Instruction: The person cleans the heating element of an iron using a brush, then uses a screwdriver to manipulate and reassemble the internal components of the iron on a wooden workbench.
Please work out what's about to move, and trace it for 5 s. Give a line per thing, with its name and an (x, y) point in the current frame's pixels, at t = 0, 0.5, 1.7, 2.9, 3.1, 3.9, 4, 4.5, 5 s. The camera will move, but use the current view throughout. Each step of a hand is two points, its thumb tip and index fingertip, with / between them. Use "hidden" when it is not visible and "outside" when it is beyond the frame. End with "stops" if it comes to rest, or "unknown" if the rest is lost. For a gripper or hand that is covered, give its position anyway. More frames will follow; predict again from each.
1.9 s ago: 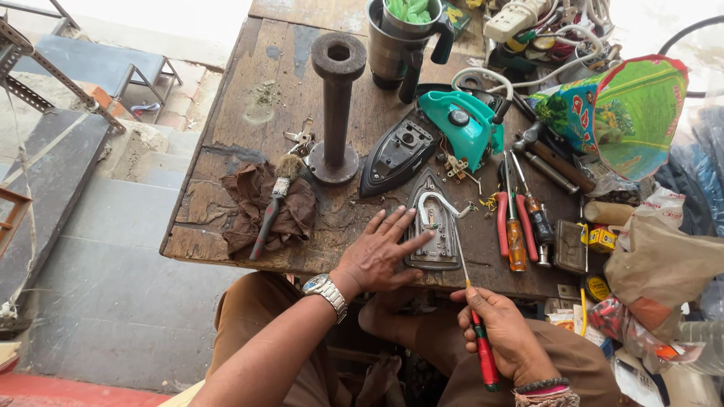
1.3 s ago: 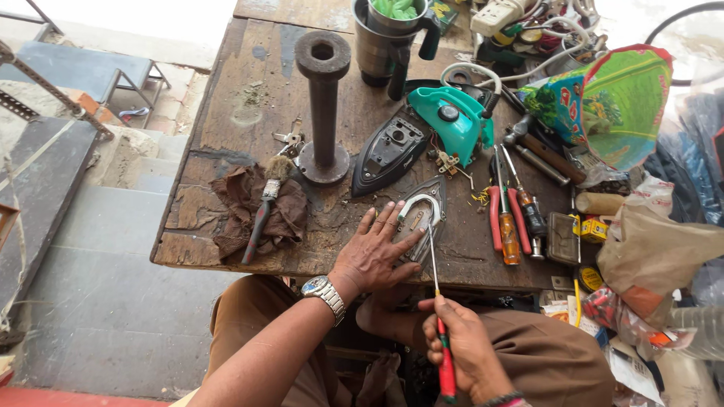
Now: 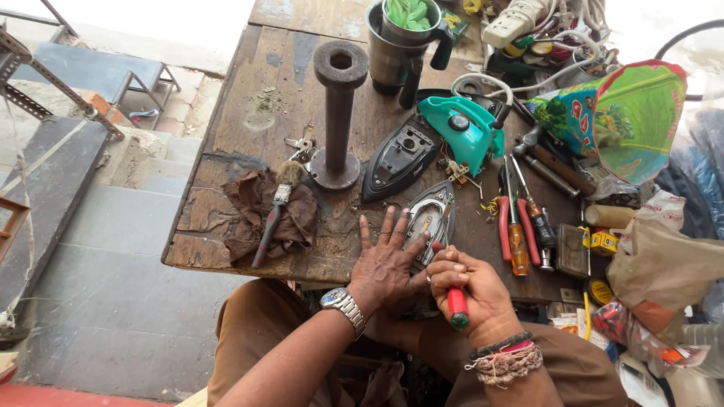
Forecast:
red-handled screwdriver with yellow collar: (451, 279) (449, 286) (453, 274) (444, 275) (452, 309) (482, 228) stops
right hand: (453, 247)/(440, 245) (450, 262)/(435, 269) (458, 260)/(438, 257) (441, 266)/(442, 276) (452, 295)/(438, 300) (454, 216)/(460, 197) (442, 208)/(452, 185) (431, 210)/(428, 202) (437, 204)/(430, 198)

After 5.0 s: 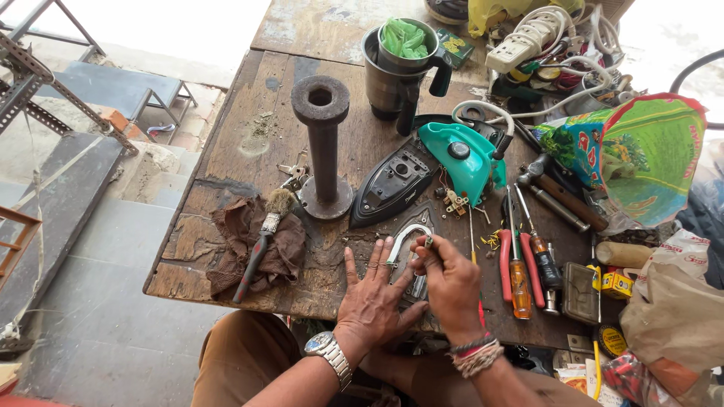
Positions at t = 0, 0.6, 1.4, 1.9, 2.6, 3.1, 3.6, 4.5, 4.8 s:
red-handled screwdriver with yellow collar: (475, 268) (475, 268) (475, 268) (475, 268) (475, 268) (472, 270) (477, 322) (444, 322) (468, 298)
right hand: (425, 244)/(419, 237) (427, 240)/(423, 230) (431, 235)/(426, 227) (423, 241)/(424, 233) (419, 245)/(419, 236) (460, 301)/(480, 274) (469, 351)/(486, 329) (442, 339)/(451, 318) (473, 315)/(475, 295)

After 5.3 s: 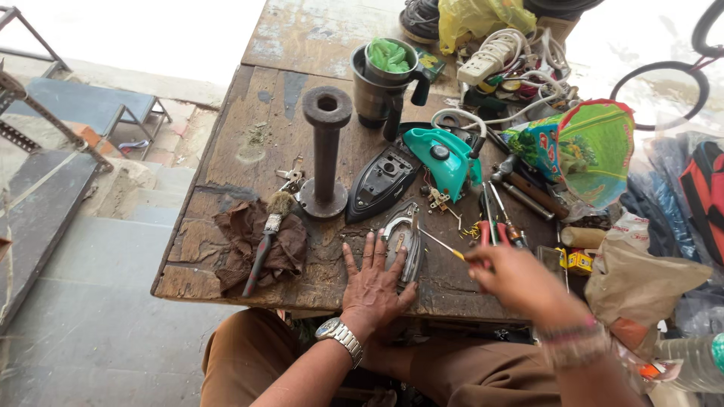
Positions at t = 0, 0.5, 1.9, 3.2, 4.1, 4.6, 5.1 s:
red-handled screwdriver with yellow collar: (467, 259) (455, 265) (422, 314) (387, 292) (385, 278) (381, 267) (468, 300)
metal iron soleplate with heating element: (399, 245) (397, 246) (414, 249) (413, 243) (415, 245) (420, 249) (410, 256)
left hand: (415, 285)/(402, 245) (414, 284)/(399, 244) (418, 310)/(420, 279) (397, 321)/(406, 268) (376, 301)/(401, 265) (349, 281)/(386, 256) (429, 315)/(401, 278)
right hand: (471, 273)/(469, 259) (457, 274)/(453, 262) (421, 340)/(426, 312) (381, 306)/(385, 293) (384, 290)/(376, 285) (376, 267)/(366, 269) (468, 336)/(476, 316)

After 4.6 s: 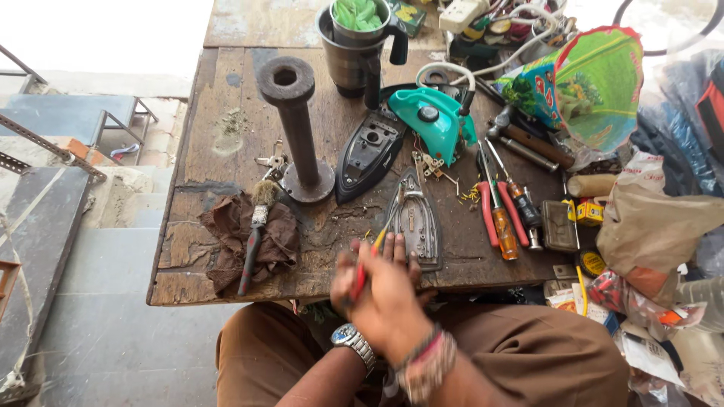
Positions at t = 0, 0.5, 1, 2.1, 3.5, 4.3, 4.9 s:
red-handled screwdriver with yellow collar: (373, 249) (473, 270) (453, 217) (448, 208) (450, 261) (448, 253) (459, 223)
metal iron soleplate with heating element: (413, 224) (406, 231) (398, 227) (396, 221) stops
left hand: (341, 267)/(378, 236) (433, 290)/(399, 256) (418, 269)/(405, 229) (418, 261)/(405, 223) stops
right hand: (369, 249)/(358, 252) (476, 306)/(484, 285) (463, 222)/(466, 208) (413, 214)/(411, 202) (457, 292)/(454, 259) (455, 273)/(443, 241) (468, 252)/(464, 226)

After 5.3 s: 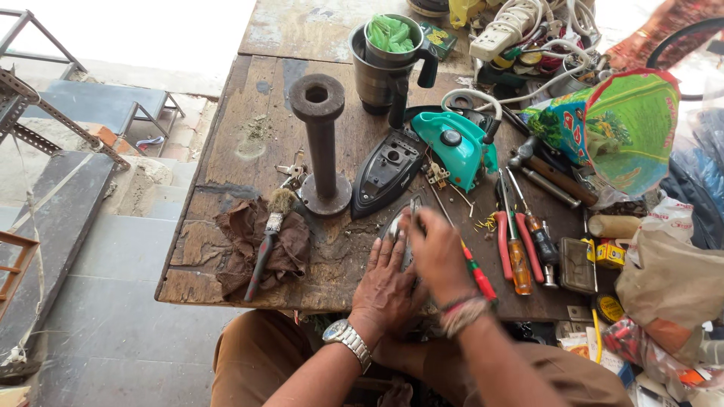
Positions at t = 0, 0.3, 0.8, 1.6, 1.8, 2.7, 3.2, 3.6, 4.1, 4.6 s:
red-handled screwdriver with yellow collar: (463, 243) (463, 243) (463, 243) (483, 287) (486, 300) (482, 249) (484, 255) (475, 257) (471, 276) (457, 340)
metal iron soleplate with heating element: (405, 240) (408, 236) (407, 235) (410, 240) (411, 240) (411, 234) (411, 236) (409, 233) (406, 234) (431, 250)
left hand: (425, 286)/(419, 244) (425, 280)/(419, 242) (426, 280)/(421, 241) (428, 284)/(423, 244) (428, 284)/(423, 243) (426, 277)/(421, 239) (427, 280)/(422, 240) (424, 278)/(420, 238) (429, 274)/(420, 236) (453, 319)/(457, 268)
right hand: (403, 223)/(415, 217) (412, 229)/(412, 226) (413, 237)/(412, 227) (493, 312)/(499, 287) (498, 322)/(500, 304) (501, 267)/(480, 247) (501, 271)/(479, 248) (488, 275)/(470, 250) (483, 294)/(474, 273) (465, 382)/(468, 344)

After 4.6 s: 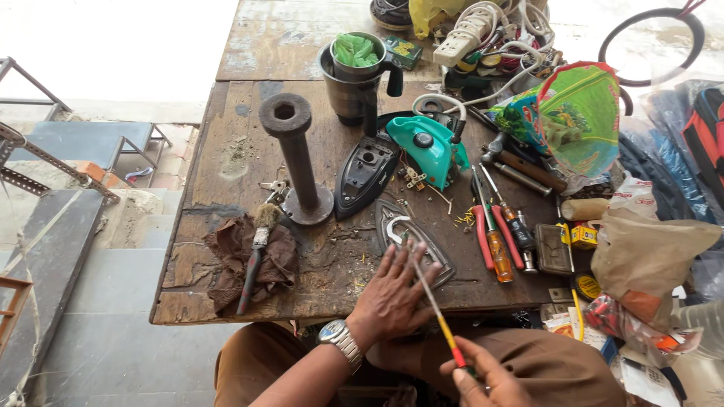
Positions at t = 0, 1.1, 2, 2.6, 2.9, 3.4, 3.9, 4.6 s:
red-handled screwdriver with yellow collar: (447, 331) (389, 300) (358, 263) (387, 288) (506, 290) (474, 305) (471, 280) (473, 251)
left hand: (439, 309)/(438, 260) (425, 304)/(437, 262) (424, 287)/(439, 255) (425, 291)/(438, 255) (438, 307)/(425, 267) (418, 269)/(398, 238) stops
right hand: (457, 370)/(458, 334) (399, 305)/(392, 292) (358, 252)/(347, 255) (392, 281)/(378, 275) (495, 305)/(477, 290) (485, 341)/(489, 314) (484, 305)/(486, 283) (489, 270)/(486, 255)

